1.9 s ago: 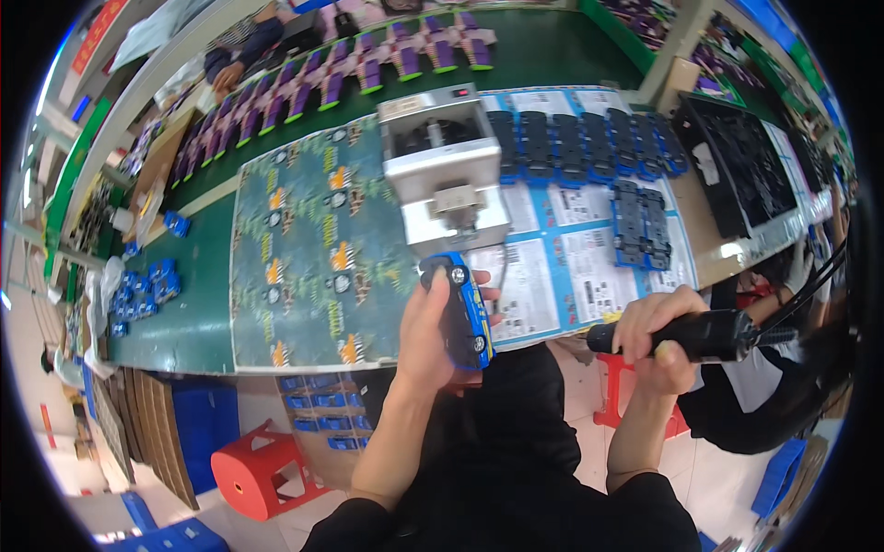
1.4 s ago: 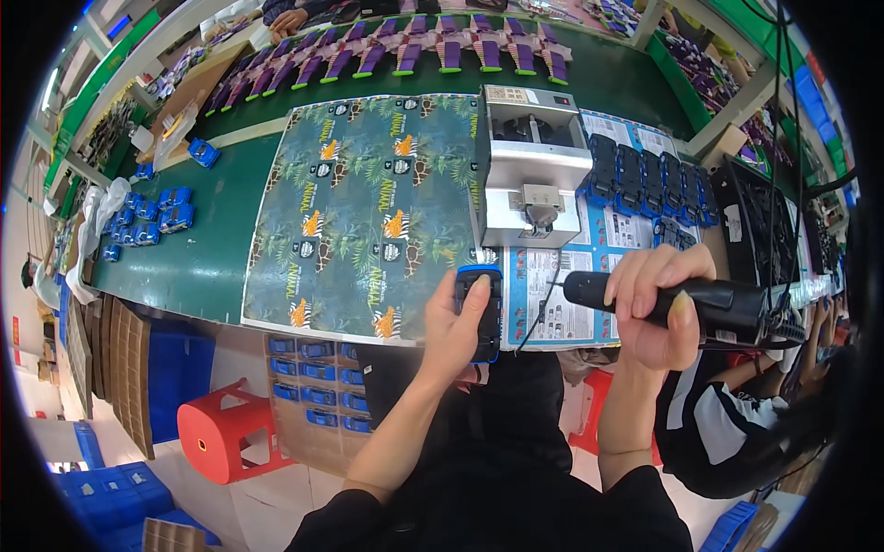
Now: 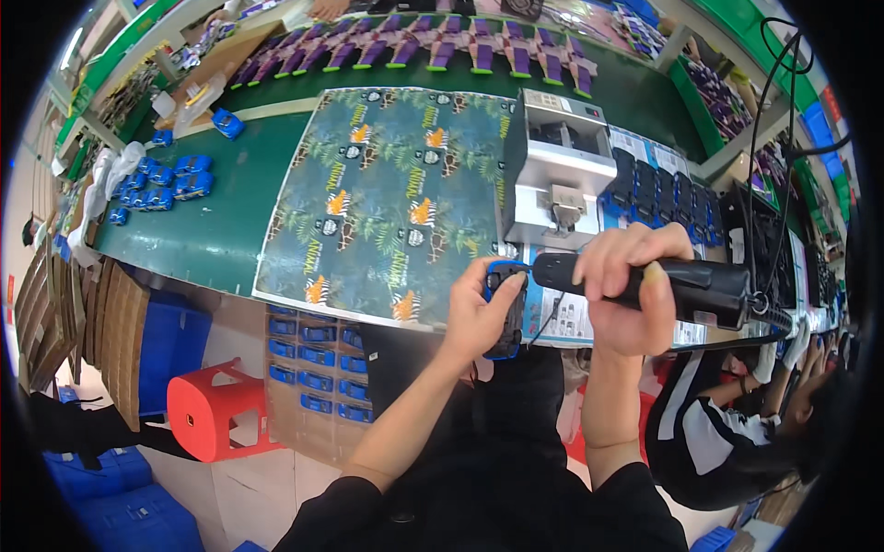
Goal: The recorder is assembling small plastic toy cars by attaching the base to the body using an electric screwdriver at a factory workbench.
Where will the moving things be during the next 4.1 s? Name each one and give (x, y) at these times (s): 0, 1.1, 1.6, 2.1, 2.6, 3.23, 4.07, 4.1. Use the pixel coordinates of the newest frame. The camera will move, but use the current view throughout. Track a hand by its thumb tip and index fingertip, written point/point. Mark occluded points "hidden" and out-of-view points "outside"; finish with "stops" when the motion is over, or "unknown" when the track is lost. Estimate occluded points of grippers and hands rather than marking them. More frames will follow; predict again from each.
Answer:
black electric screwdriver: (656, 284) (621, 312) (667, 221) (638, 254) (595, 292) (591, 285) (561, 292) (560, 293)
blue toy car: (503, 309) (509, 315) (472, 274) (466, 274) (460, 273) (459, 258) (445, 249) (444, 251)
left hand: (519, 278)/(515, 268) (522, 289)/(517, 275) (472, 263)/(468, 234) (482, 269)/(463, 228) (486, 269)/(468, 228) (488, 270)/(470, 225) (490, 270)/(478, 224) (490, 269)/(478, 224)
right hand: (654, 275)/(643, 255) (584, 317)/(597, 297) (628, 192)/(639, 192) (636, 229)/(620, 237) (577, 295)/(564, 275) (585, 331)/(582, 281) (559, 364)/(549, 299) (559, 365)/(549, 299)

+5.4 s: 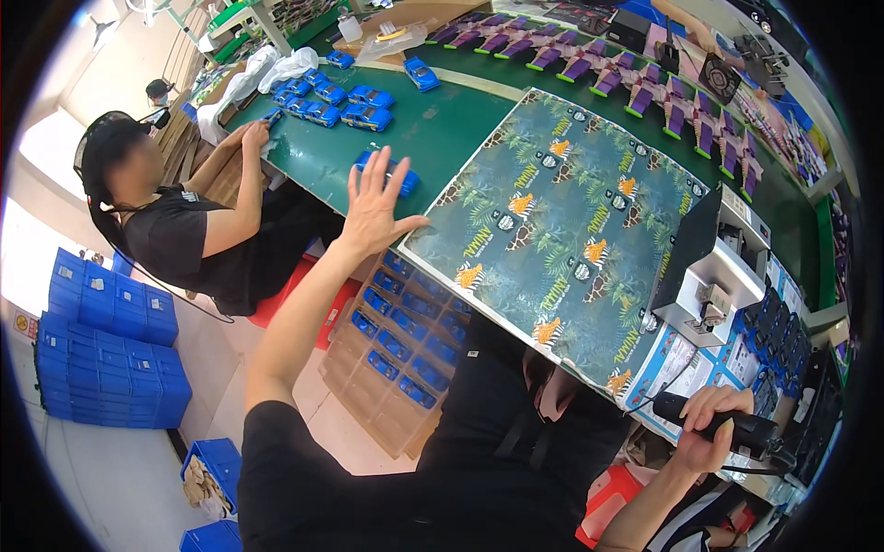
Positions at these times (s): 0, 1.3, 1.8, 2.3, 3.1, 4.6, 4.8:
black electric screwdriver: (718, 421) (743, 499) (736, 449) (737, 438) (792, 373) (733, 394) (732, 397)
blue toy car: (387, 172) (351, 144) stops
blue toy car: hidden (788, 415) (661, 360) (654, 351) (674, 372) stops
left hand: (426, 217)/(408, 163) (732, 397)/(736, 368) (628, 340)/(627, 327) (604, 309)/(625, 326) (631, 340)/(632, 335) (639, 355)/(638, 344) (640, 354)/(639, 343)
right hand: (729, 427)/(724, 407) (724, 502)/(735, 478) (736, 457)/(733, 435) (743, 444)/(735, 425) (794, 350)/(796, 341) (702, 386)/(718, 377) (706, 389)/(717, 380)

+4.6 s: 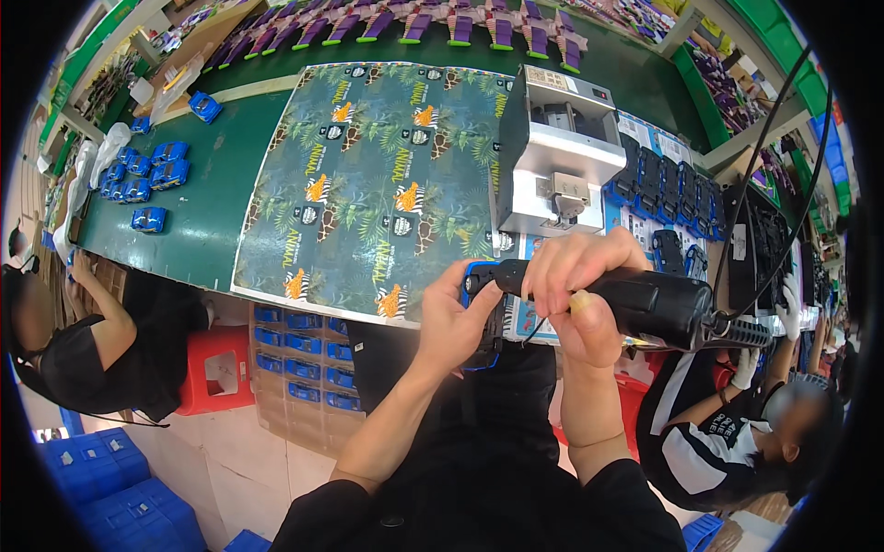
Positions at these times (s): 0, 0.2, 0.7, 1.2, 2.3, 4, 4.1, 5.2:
black electric screwdriver: (615, 297) (615, 300) (717, 247) (647, 169) (560, 287) (713, 390) (714, 390) (696, 229)
blue toy car: (482, 315) (482, 317) (435, 267) (442, 266) (440, 268) (180, 234) stops
blue toy car: (667, 253) (667, 253) (667, 253) (667, 253) (667, 253) (667, 253) (667, 253) (475, 293)
left hand: (500, 282)/(496, 270) (499, 281)/(496, 268) (422, 238)/(428, 222) (449, 253)/(436, 220) (473, 251)/(463, 226) (638, 301)/(636, 263) (650, 291)/(643, 255) (469, 260)/(475, 250)
right hand: (559, 307)/(584, 283) (567, 308)/(585, 287) (736, 226)/(713, 214) (600, 137)/(613, 155) (544, 300)/(539, 278) (692, 416)/(697, 380) (693, 418)/(698, 382) (655, 193)/(664, 193)

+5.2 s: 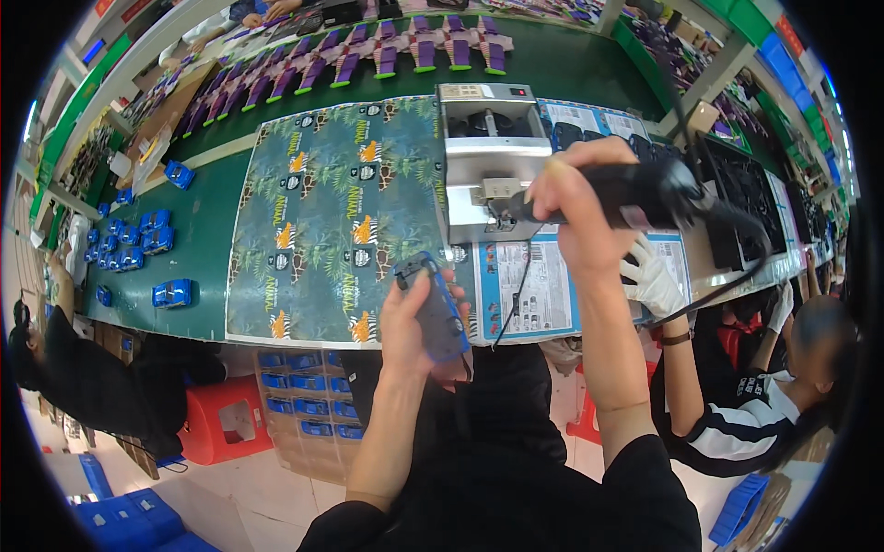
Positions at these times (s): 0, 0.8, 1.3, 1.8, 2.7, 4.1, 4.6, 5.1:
black electric screwdriver: (615, 196) (569, 253) (540, 258) (563, 254) (570, 279) (588, 325) (575, 319) (551, 318)
blue toy car: (434, 308) (454, 307) (453, 308) (434, 301) (422, 283) (399, 237) (225, 216) (171, 217)
left hand: (422, 278)/(428, 267) (471, 285)/(465, 266) (474, 290)/(468, 269) (451, 280)/(445, 259) (453, 289)/(428, 244) (448, 243)/(434, 222) (267, 249)/(242, 197) (227, 214)/(196, 208)
right hand: (557, 173)/(572, 170) (574, 240)/(548, 224) (495, 258)/(508, 243) (580, 256)/(564, 230) (588, 273)/(558, 258) (603, 345)/(581, 306) (590, 328)/(570, 304) (565, 323)/(551, 301)

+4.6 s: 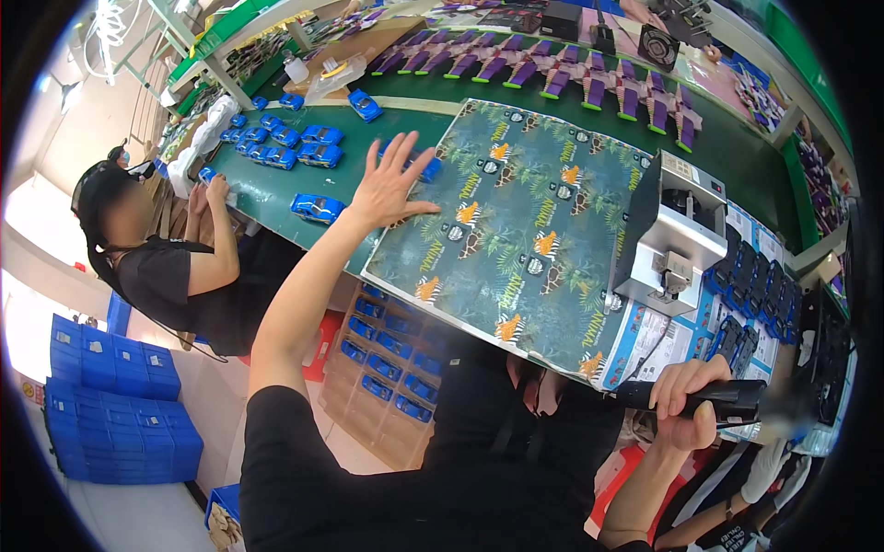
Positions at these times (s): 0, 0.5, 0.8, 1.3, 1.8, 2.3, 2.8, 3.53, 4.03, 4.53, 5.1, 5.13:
black electric screwdriver: (698, 397) (681, 390) (682, 393) (708, 428) (727, 490) (752, 464) (764, 317) (760, 331) (724, 370) (716, 376) (755, 299) (753, 296)
blue toy car: (425, 167) (354, 139) (326, 129) (338, 128) stops
blue toy car: (722, 338) (722, 338) (722, 338) (722, 338) (732, 360) (676, 371) (615, 362) (619, 360) (620, 361) (618, 363) (592, 331) (591, 329)
left hand: (442, 213)/(441, 157) (409, 163)/(377, 143) (391, 140)/(354, 132) (467, 238)/(463, 218) (724, 358)/(715, 323) (660, 342)/(655, 335) (615, 332)/(617, 331) (624, 342)/(625, 333) (628, 345)/(628, 337) (627, 348)/(627, 338) (592, 325)/(585, 282) (592, 329)/(584, 280)
right hand: (707, 408)/(697, 385) (692, 397)/(684, 377) (694, 398)/(687, 380) (696, 441)/(696, 415) (695, 513)/(707, 483) (738, 485)/(747, 451) (755, 288)/(756, 283) (766, 310)/(760, 308) (715, 361)/(713, 346) (692, 371)/(703, 363) (730, 265)/(737, 270) (720, 261)/(729, 268)

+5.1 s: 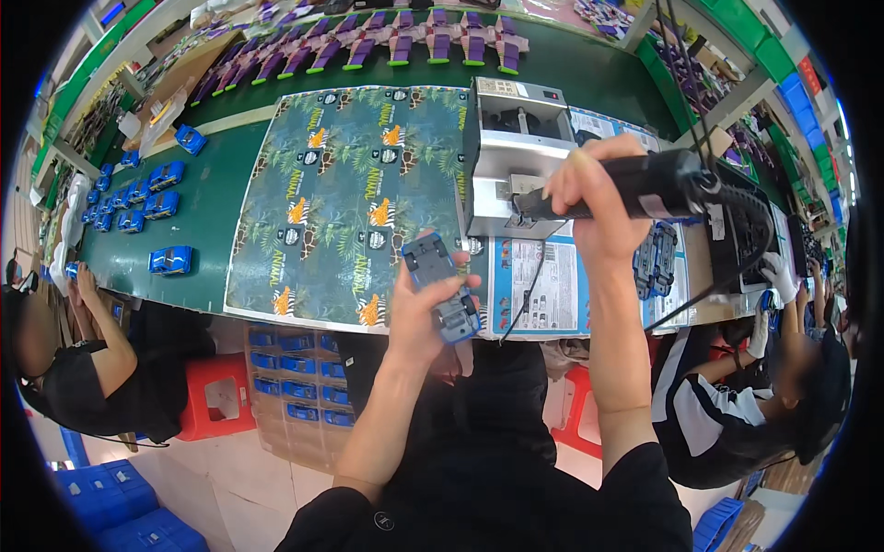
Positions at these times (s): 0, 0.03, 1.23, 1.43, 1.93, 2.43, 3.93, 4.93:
black electric screwdriver: (622, 188) (618, 185) (556, 310) (552, 310) (552, 311) (549, 322) (587, 323) (582, 302)
blue toy car: (441, 287) (440, 286) (433, 288) (430, 286) (432, 285) (440, 288) (459, 282) (445, 282)
left hand: (451, 278)/(432, 237) (454, 282)/(431, 236) (464, 281)/(435, 230) (461, 278)/(439, 234) (461, 275)/(442, 234) (463, 253)/(467, 253) (443, 256)/(468, 246) (450, 237)/(470, 247)
right hand: (574, 161)/(587, 164) (559, 161)/(575, 165) (493, 348)/(503, 311) (506, 363)/(509, 319) (506, 361)/(508, 317) (532, 403)/(509, 339) (571, 404)/(558, 328) (688, 363)/(566, 269)

